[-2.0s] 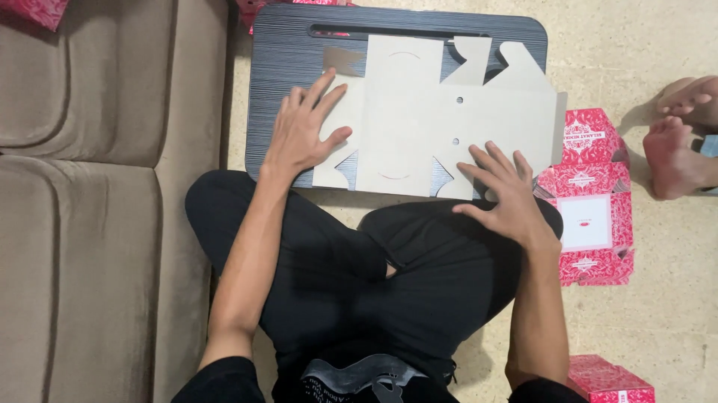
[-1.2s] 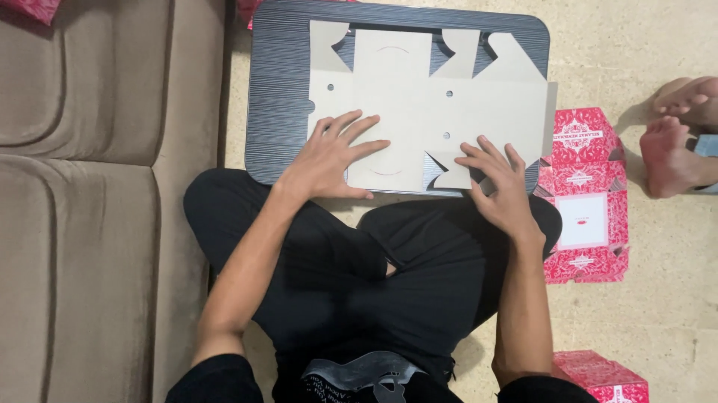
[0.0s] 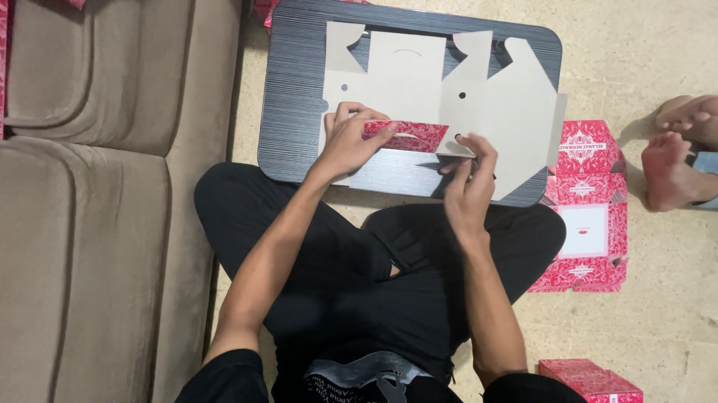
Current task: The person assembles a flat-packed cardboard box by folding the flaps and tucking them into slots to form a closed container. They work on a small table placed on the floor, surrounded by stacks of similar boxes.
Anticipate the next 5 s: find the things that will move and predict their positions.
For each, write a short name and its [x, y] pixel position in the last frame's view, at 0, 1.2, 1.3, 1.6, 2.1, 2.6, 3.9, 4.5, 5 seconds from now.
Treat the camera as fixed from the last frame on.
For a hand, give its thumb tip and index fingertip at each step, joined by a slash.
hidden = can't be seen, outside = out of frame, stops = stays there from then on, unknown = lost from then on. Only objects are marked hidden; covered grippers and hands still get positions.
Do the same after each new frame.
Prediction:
pink patterned folding cardboard box: [432, 104] [434, 102] [436, 102] [435, 101] [437, 98] [438, 100] [446, 104] [445, 95] [443, 92]
left hand: [392, 129]/[387, 127] [394, 128]/[396, 117] [394, 126]/[396, 116] [395, 126]/[395, 116] [396, 128]/[395, 118] [398, 133]/[391, 129] [339, 105]/[358, 94] [366, 144]/[365, 137] [380, 129]/[369, 124]
right hand: [474, 161]/[472, 135] [454, 143]/[470, 121] [450, 145]/[459, 121] [452, 146]/[450, 121] [442, 141]/[426, 126] [439, 143]/[430, 134] [447, 135]/[441, 132] [448, 129]/[438, 129] [443, 129]/[436, 135]

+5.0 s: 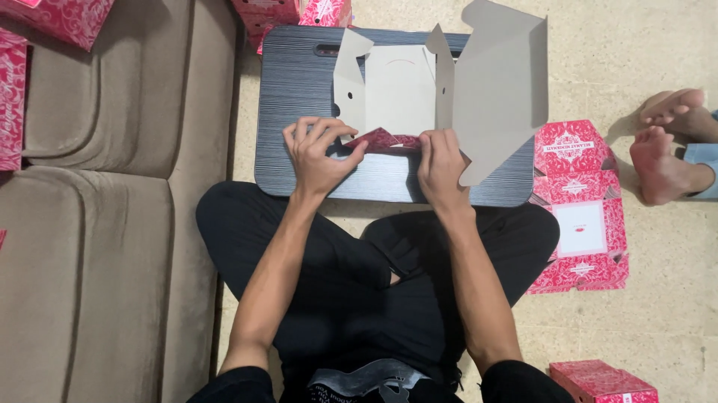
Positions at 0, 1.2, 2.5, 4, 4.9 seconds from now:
pink patterned folding cardboard box: [422, 102] [418, 100] [407, 97] [398, 103] [384, 112]
left hand: [366, 140]/[355, 136] [365, 136]/[351, 134] [398, 178]/[393, 163] [411, 155]/[412, 153] [353, 170]/[374, 160]
right hand: [426, 136]/[420, 142] [431, 142]/[417, 133] [437, 145]/[412, 140] [471, 109]/[456, 108] [420, 180]/[421, 156]

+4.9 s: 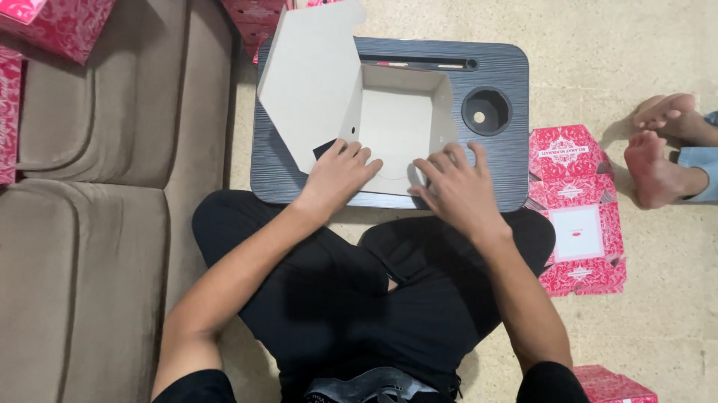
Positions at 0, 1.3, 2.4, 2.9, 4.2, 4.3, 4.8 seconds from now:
pink patterned folding cardboard box: [379, 121] [379, 110] [383, 102] [385, 106] stops
left hand: [349, 178]/[369, 168] [388, 140]/[390, 141] [385, 150]/[393, 125] [351, 176]/[363, 147] [374, 145]/[361, 133] stops
right hand: [415, 188]/[416, 164] [434, 145]/[450, 127] [439, 141]/[420, 125] [444, 138]/[416, 131] [406, 156]/[399, 140] [414, 154]/[402, 143] [417, 152]/[407, 150]

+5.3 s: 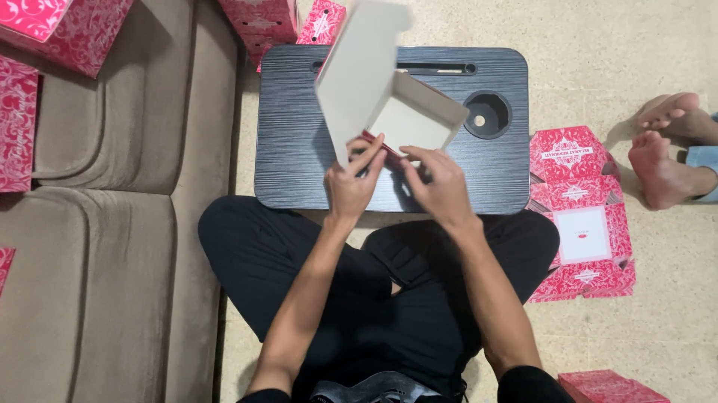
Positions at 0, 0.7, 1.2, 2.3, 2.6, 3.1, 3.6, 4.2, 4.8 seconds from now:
pink patterned folding cardboard box: [393, 112] [395, 118] [396, 116] [402, 135] [401, 135] [397, 135] [393, 133] [394, 138] [398, 135]
left hand: [383, 154]/[383, 136] [360, 132]/[354, 100] [367, 136]/[326, 101] [362, 136]/[352, 108] [334, 149]/[357, 120] [352, 156]/[356, 124] [349, 158]/[355, 125] [358, 177]/[359, 135] [355, 156]/[349, 124]
right hand: [404, 163]/[398, 150] [441, 127]/[446, 112] [431, 128]/[446, 108] [450, 140]/[451, 114] [446, 146]/[446, 122] [441, 148]/[438, 136] [430, 154]/[432, 133] [429, 173]/[427, 137] [430, 170]/[429, 141]

